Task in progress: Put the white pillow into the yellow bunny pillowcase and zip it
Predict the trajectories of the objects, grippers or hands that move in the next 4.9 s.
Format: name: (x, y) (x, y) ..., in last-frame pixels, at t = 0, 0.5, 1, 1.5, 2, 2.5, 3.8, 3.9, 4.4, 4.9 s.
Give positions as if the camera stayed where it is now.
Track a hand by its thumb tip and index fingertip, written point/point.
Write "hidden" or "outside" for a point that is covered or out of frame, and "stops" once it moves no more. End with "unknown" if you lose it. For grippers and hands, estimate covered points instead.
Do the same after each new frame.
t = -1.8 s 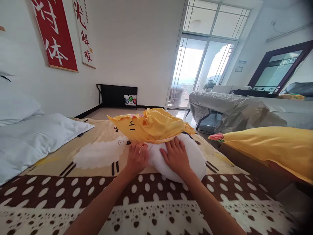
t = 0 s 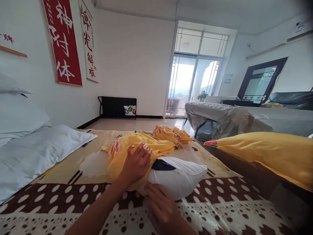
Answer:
white pillow: (171, 176) (169, 177) (160, 180) (161, 183) (159, 181) (161, 181) (140, 179) (142, 190) (132, 199) (121, 210)
yellow bunny pillowcase: (134, 151) (135, 151) (133, 153) (133, 154) (132, 154) (131, 155) (104, 162) (106, 164) (119, 166) (108, 154)
left hand: (149, 156)/(152, 151) (145, 163)/(146, 164) (131, 168)/(128, 171) (130, 177)/(127, 182) (135, 178)/(133, 182) (129, 173)/(129, 176) (79, 152)/(78, 158) (63, 152)/(63, 160) (82, 171)/(76, 176) (115, 171)/(113, 174)
right hand: (151, 201)/(145, 194) (150, 177)/(149, 164) (133, 189)/(131, 176) (136, 190)/(134, 185) (132, 188)/(132, 185) (153, 206)/(149, 183) (121, 227)/(110, 219) (147, 181)/(145, 162) unknown

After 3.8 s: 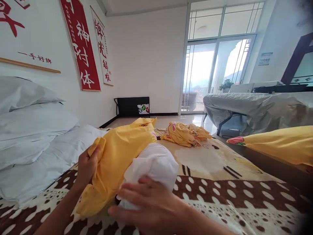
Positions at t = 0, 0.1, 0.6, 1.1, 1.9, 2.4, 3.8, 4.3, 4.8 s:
white pillow: (151, 171) (152, 181) (143, 187) (133, 195) (116, 197) (119, 184) (117, 183) (138, 160) (161, 168)
yellow bunny pillowcase: (120, 155) (122, 158) (134, 160) (123, 148) (125, 144) (127, 141) (106, 152) (156, 119) (181, 149)
left hand: (100, 146)/(100, 151) (89, 146)/(89, 153) (104, 163)/(100, 166) (129, 163)/(128, 166) unknown
right hand: (134, 209)/(126, 201) (157, 174)/(154, 156) unknown

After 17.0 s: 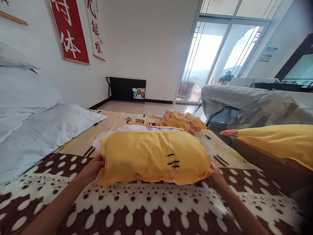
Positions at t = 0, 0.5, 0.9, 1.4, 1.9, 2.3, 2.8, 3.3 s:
yellow bunny pillowcase: (154, 157) (150, 162) (153, 163) (157, 163) (155, 162) (157, 165) (158, 163) (160, 164)
left hand: (110, 160)/(112, 154) (98, 160)/(98, 165) unknown
right hand: (203, 165)/(199, 160) (215, 163)/(217, 170) unknown

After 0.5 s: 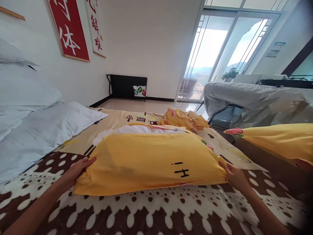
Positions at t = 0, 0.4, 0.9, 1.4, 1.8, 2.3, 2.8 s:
yellow bunny pillowcase: (152, 162) (155, 162) (159, 163) (157, 163) (159, 165) (160, 164) (162, 164)

